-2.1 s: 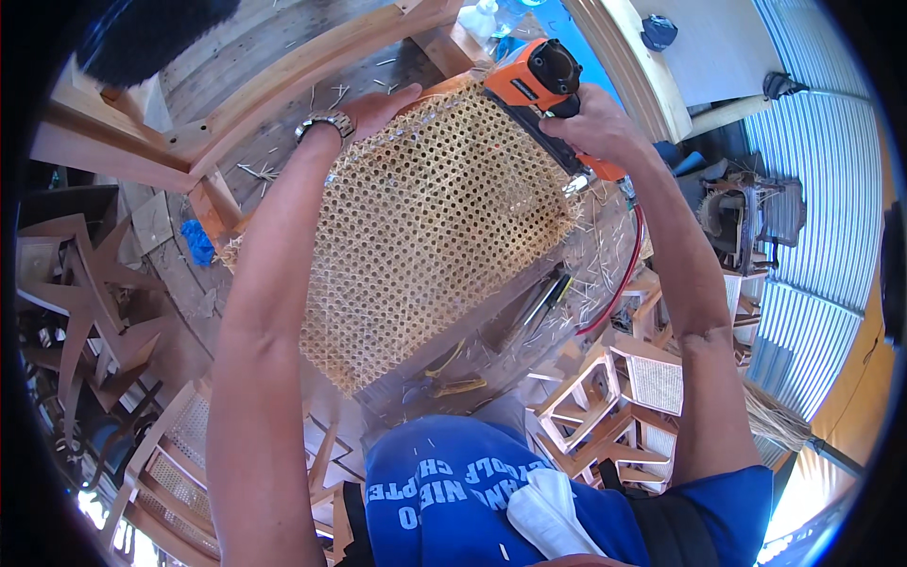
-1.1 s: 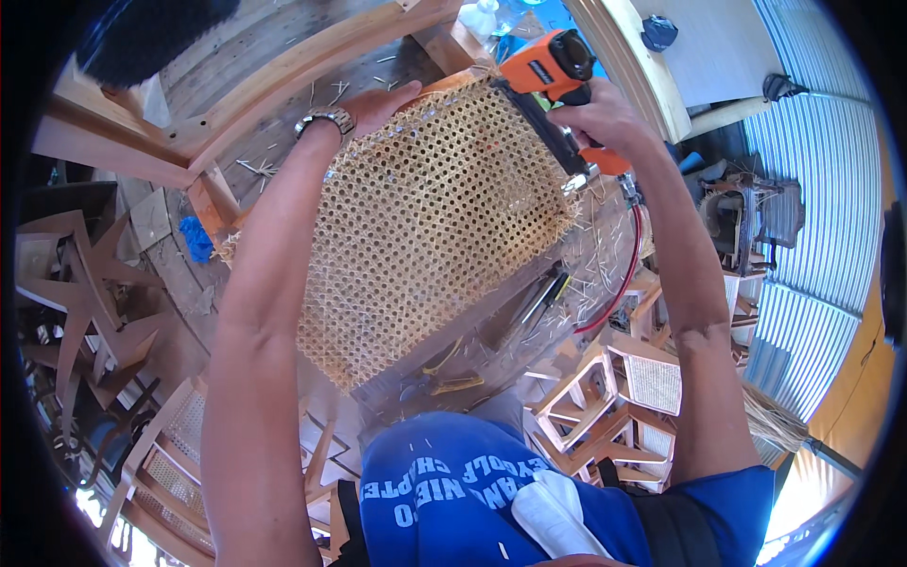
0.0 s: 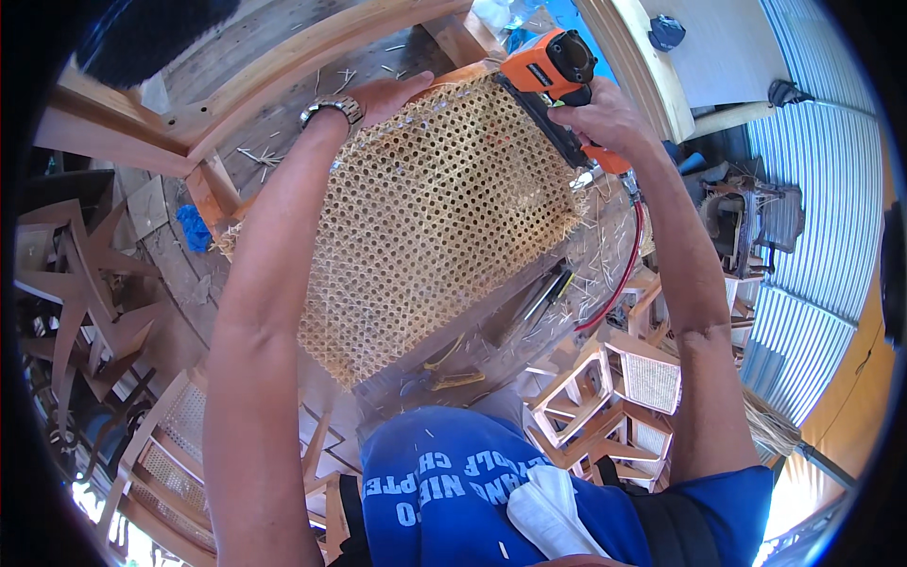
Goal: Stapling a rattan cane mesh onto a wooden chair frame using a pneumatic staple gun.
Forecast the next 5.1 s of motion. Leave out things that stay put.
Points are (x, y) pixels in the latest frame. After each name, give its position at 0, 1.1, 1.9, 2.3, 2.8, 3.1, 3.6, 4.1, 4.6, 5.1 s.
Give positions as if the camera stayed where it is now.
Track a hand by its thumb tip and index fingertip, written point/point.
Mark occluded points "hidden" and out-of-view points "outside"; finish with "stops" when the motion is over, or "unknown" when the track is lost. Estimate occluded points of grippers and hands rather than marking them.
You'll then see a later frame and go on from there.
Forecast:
orange pneumatic staple gun: (557, 88) (556, 93) (574, 91) (548, 90) (546, 91) (539, 96) (556, 101) (643, 182) (590, 134) (527, 107)
right hand: (550, 113)/(558, 93) (545, 123)/(550, 117) (562, 116)/(572, 114) (539, 118)/(550, 117) (538, 120)/(546, 117) (533, 127)/(541, 119) (547, 128)/(557, 126) (626, 203)/(633, 195) (579, 164)/(582, 140) (519, 140)/(521, 118)

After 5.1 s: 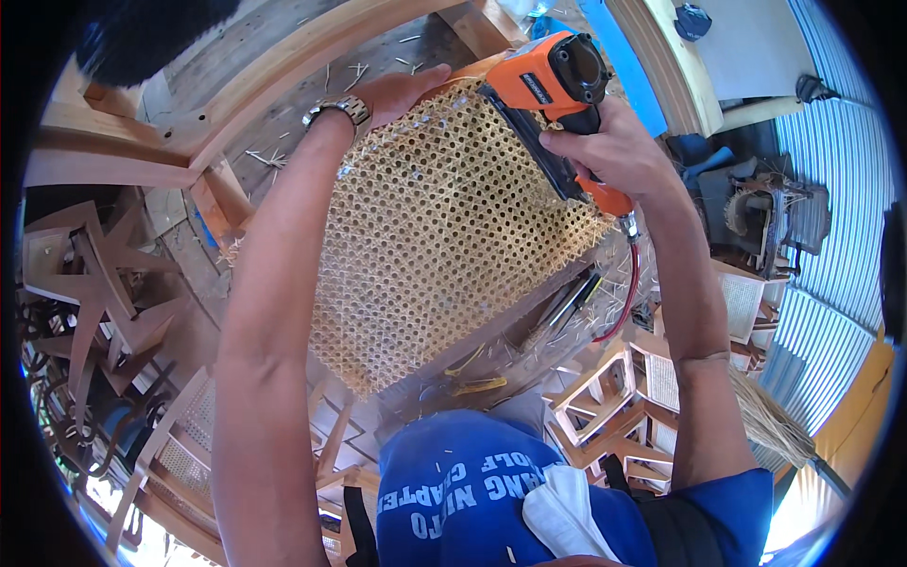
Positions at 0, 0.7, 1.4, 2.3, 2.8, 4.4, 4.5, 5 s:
orange pneumatic staple gun: (557, 103) (569, 110) (540, 107) (522, 122) (517, 114) (646, 241) (678, 272) (648, 250)
left hand: (451, 69)/(429, 100) (450, 67)/(429, 94) (449, 71)/(428, 98) (451, 72)/(435, 92) (458, 87)/(446, 89) (402, 83)/(406, 66) (421, 75)/(417, 71) (386, 49)/(382, 59)
right hand: (548, 141)/(551, 115) (552, 145)/(557, 130) (531, 142)/(539, 126) (516, 156)/(520, 130) (513, 154)/(520, 117) (613, 270)/(617, 241) (648, 291)/(651, 273) (624, 265)/(648, 242)

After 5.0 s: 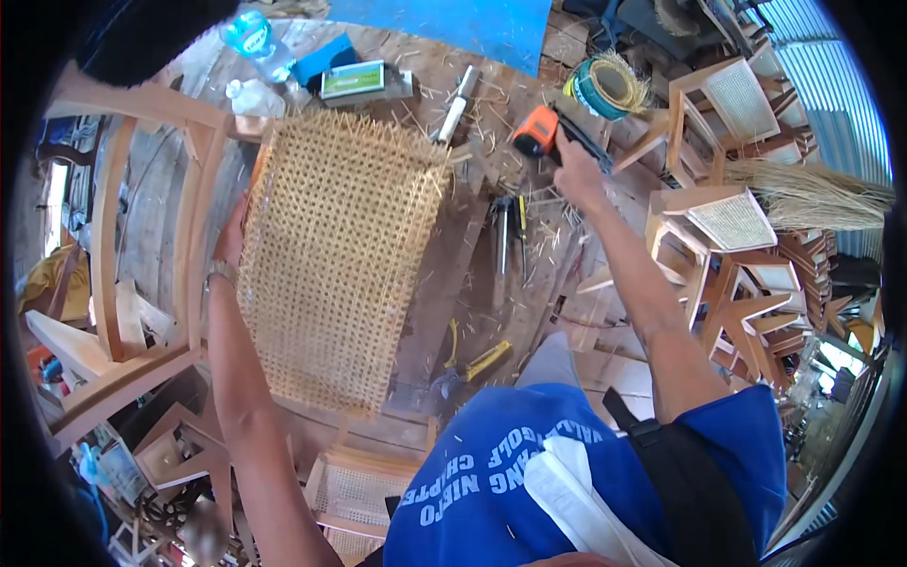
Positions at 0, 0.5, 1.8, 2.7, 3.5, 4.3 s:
orange pneumatic staple gun: (553, 139) (543, 160) stops
left hand: (237, 198)/(251, 196) (251, 199)/(258, 204) (387, 439)/(396, 436) (354, 423)/(352, 413) (455, 429)/(441, 424) (481, 367)/(464, 357)
right hand: (554, 167)/(558, 129) (544, 119)/(558, 85) (526, 308)/(526, 270) outside (535, 289)/(531, 264) (506, 333)/(502, 326)

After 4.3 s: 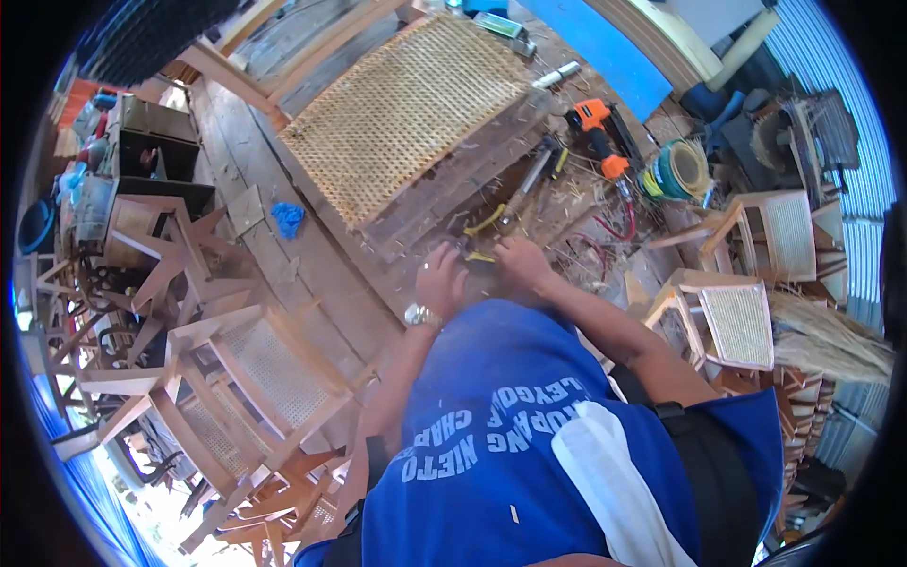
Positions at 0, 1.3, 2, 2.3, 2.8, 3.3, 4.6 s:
orange pneumatic staple gun: (598, 135) (598, 135) (597, 129) (602, 129) (559, 31) (411, 28) (412, 24)
left hand: (462, 275)/(454, 252) (308, 180)/(307, 181) (320, 48)/(312, 66) (322, 48)/(313, 74) (322, 50)/(311, 76) (326, 46)/(312, 67) (326, 45)/(313, 74)
right hand: (500, 264)/(500, 255) (589, 187)/(611, 189) (599, 158)/(617, 141) (611, 151)/(626, 129) (575, 51)/(586, 54) (434, 49)/(440, 44) (433, 45)/(441, 41)

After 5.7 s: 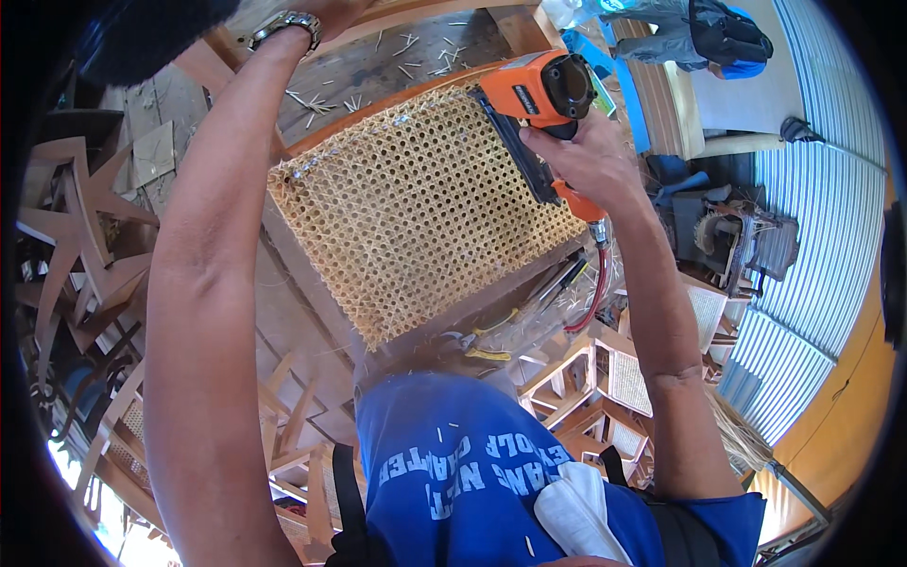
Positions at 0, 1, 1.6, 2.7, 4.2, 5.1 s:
orange pneumatic staple gun: (544, 113) (624, 214) (621, 331) (608, 267) stops
left hand: outside/(328, 11) outside/(319, 2) (409, 11)/outside (499, 261)/(505, 238) (412, 325)/(400, 311) (352, 339)/(349, 339)
right hand: (528, 132)/(535, 122) (604, 227)/(611, 220) (611, 334)/(612, 325) (527, 273)/(540, 235) (442, 321)/(427, 299) (431, 321)/(423, 306)

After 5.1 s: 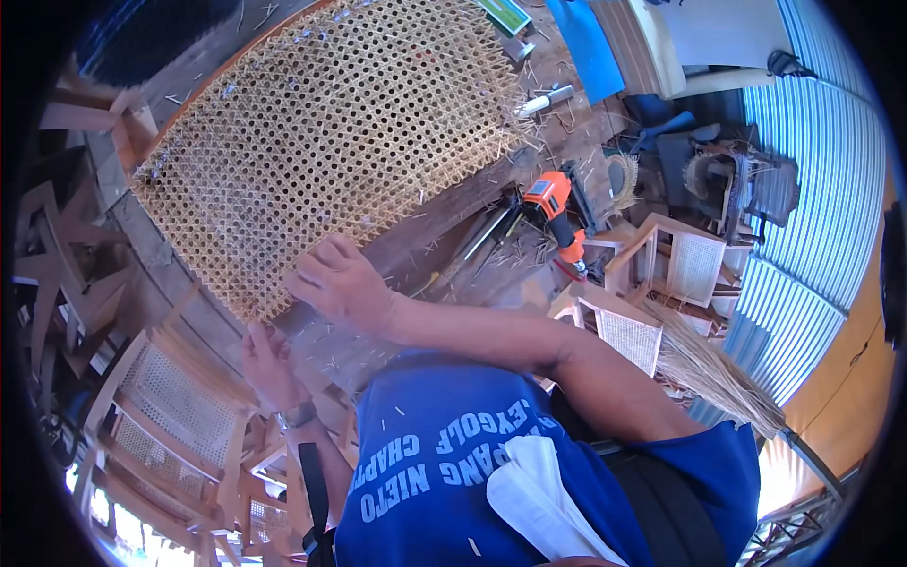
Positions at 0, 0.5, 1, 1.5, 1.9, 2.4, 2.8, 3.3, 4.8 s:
left hand: (252, 325)/(257, 325) (317, 303)/(285, 297) (299, 310)/(257, 306) (299, 307)/(283, 290) (297, 301)/(291, 287) (310, 322)/(296, 309) (283, 292)/(325, 290) (272, 301)/(306, 299) (293, 295)/(283, 280)
right hand: (310, 298)/(296, 282) (356, 297)/(339, 271) (355, 288)/(329, 264) (327, 287)/(298, 273) (320, 295)/(304, 286) (338, 319)/(326, 306) (332, 263)/(336, 283) (336, 258)/(319, 288) (319, 276)/(294, 267)

